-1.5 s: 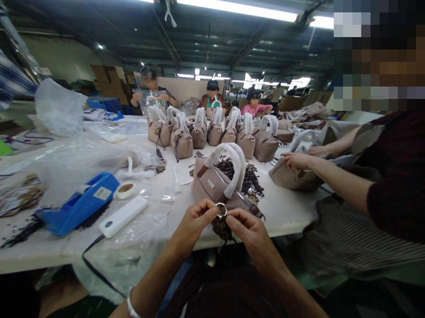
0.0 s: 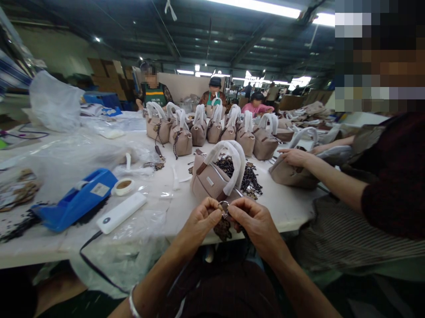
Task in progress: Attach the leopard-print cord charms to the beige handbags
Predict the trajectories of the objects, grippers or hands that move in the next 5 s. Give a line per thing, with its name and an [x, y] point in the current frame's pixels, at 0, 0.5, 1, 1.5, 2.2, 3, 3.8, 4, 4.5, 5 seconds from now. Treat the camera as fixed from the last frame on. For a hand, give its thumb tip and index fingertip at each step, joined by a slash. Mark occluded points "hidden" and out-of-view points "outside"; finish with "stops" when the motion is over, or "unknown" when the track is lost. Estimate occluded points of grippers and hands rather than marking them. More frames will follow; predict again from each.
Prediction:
leopard-print cord charm with metal ring: [223, 223] [219, 227] [220, 225] [215, 223] [227, 228] [228, 230] [246, 215] [246, 215] [242, 203] [237, 198]
beige handbag with wrapped handles: [216, 183] [216, 183] [216, 183] [216, 183] [216, 183] [216, 183] [219, 191] [218, 192] [212, 184] [208, 185]
left hand: [223, 209]/[220, 213] [221, 210]/[222, 212] [224, 219]/[220, 219] [219, 221]/[218, 220] [225, 223]/[225, 223] [226, 207]/[222, 218] [231, 184]/[234, 183] [233, 186]/[231, 185] [235, 185]/[231, 188] [232, 182]/[230, 186]
right hand: [228, 207]/[229, 214] [227, 207]/[230, 216] [225, 210]/[229, 218] [228, 213]/[227, 215] [230, 213]/[233, 222] [233, 207]/[229, 216] [245, 194]/[247, 203] [243, 194]/[245, 203] [242, 184]/[243, 192] [241, 181]/[241, 189]

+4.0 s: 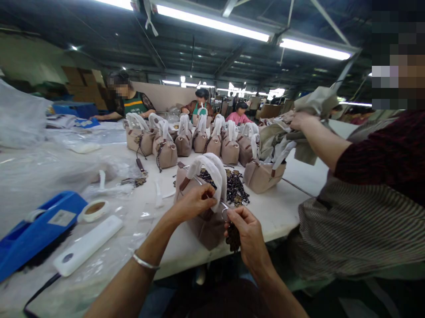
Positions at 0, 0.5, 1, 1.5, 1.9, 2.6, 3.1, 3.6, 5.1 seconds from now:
leopard-print cord charm with metal ring: [232, 233] [228, 219] [223, 213] [221, 215] [224, 215] [221, 218] [223, 217] [219, 221] [211, 228]
beige handbag with wrapped handles: [202, 210] [195, 202] [191, 203] [191, 206] [193, 207] [192, 207] [191, 206] [193, 207] [188, 205]
left hand: [218, 201]/[216, 200] [220, 200]/[216, 204] [217, 196]/[215, 201] [215, 199]/[215, 203] [214, 202]/[215, 201] [210, 197]/[209, 197] [204, 194]/[204, 198] [206, 198]/[203, 206] [201, 220]/[204, 215]
right hand: [228, 209]/[231, 219] [227, 198]/[229, 207] [226, 195]/[227, 203] [224, 195]/[224, 205] [214, 195]/[221, 204] [212, 201]/[218, 206] [209, 201]/[218, 204] [212, 201]/[218, 208] [203, 210]/[208, 218]

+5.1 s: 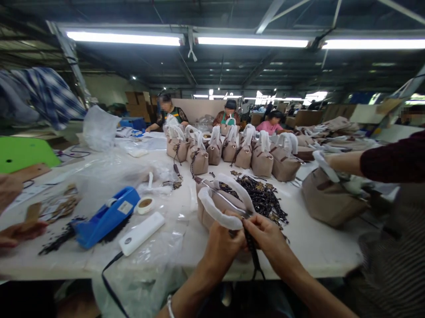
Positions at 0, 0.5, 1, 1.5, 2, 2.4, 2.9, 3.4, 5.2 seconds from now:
leopard-print cord charm with metal ring: [250, 240] [240, 244] [242, 237] [246, 239] [240, 239] [247, 241] [244, 233] [250, 246] [252, 233]
beige handbag with wrapped handles: [226, 212] [226, 217] [225, 217] [229, 215] [226, 212] [230, 213] [233, 215] [235, 212] [235, 212]
left hand: [239, 230]/[242, 225] [241, 229]/[243, 225] [241, 235]/[242, 230] [238, 227]/[240, 220] [238, 229]/[238, 224] [242, 231]/[242, 225] [240, 227]/[239, 214] [244, 242]/[245, 234] [188, 197]/[188, 197]
right hand: [242, 220]/[246, 230] [244, 224]/[252, 237] [241, 223]/[247, 237] [244, 220]/[249, 224] [247, 220]/[250, 230] [249, 222]/[253, 230] [259, 216]/[258, 216] [251, 241]/[254, 241] [223, 255]/[224, 262]

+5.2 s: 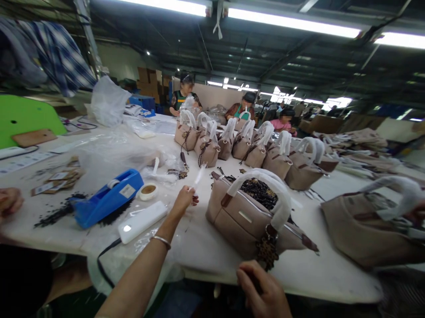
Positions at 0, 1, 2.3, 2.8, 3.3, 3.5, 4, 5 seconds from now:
small white wrapping strip: [199, 178] [186, 199] hidden hidden hidden hidden hidden hidden
left hand: [195, 190]/[195, 191] [197, 203]/[192, 207] [281, 288]/[279, 309] [294, 303]/outside [269, 244]/[267, 235] [268, 243]/[264, 236] [259, 241]/[264, 233] [267, 246]/[267, 240]
right hand: [232, 267]/[230, 273] [197, 229]/[199, 231] outside [297, 295]/[290, 295] [284, 263]/[279, 268] [274, 263]/[270, 269] [301, 267]/[296, 272] [282, 253]/[281, 260]

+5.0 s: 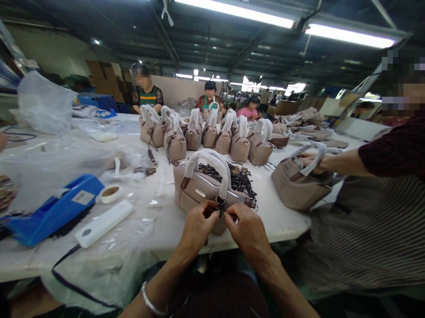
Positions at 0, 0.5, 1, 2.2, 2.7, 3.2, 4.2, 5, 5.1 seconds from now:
left hand: [217, 212]/[219, 208] [216, 212]/[217, 207] [215, 208]/[216, 213] [217, 207]/[218, 207] [215, 207]/[218, 208] [212, 208]/[216, 208] [214, 208]/[218, 209] [211, 205]/[213, 206] [210, 203]/[212, 205]
right hand: [229, 214]/[228, 220] [229, 211]/[227, 216] [226, 210]/[221, 207] [230, 211]/[228, 216] [225, 208]/[221, 211] [226, 210]/[222, 213] [225, 210]/[219, 210] [222, 199]/[220, 194] [222, 198]/[220, 195]

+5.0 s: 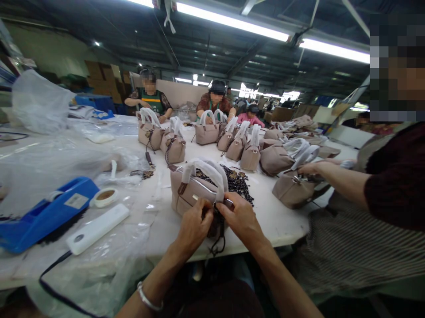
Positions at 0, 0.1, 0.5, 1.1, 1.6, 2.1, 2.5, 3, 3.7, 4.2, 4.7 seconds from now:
leopard-print cord charm with metal ring: [216, 223] [216, 223] [215, 220] [217, 219] [218, 222] [221, 226] [216, 225] [221, 222] [219, 221] [219, 222] [220, 214]
left hand: [210, 210]/[212, 211] [209, 208]/[210, 210] [210, 203]/[210, 207] [211, 211]/[213, 203] [214, 218]/[221, 217] [222, 222]/[224, 222] [210, 221]/[213, 222] [216, 209]/[218, 204] [216, 209]/[216, 203] [216, 211]/[219, 206] [214, 198]/[215, 203]
right hand: [221, 203]/[219, 199] [221, 202]/[218, 200] [223, 202]/[220, 200] [225, 203]/[225, 201] [222, 213]/[219, 208] [223, 207]/[223, 210] [220, 203]/[223, 214] [223, 204]/[227, 211] [222, 204]/[229, 211] [222, 205]/[218, 208] [231, 200]/[227, 195]

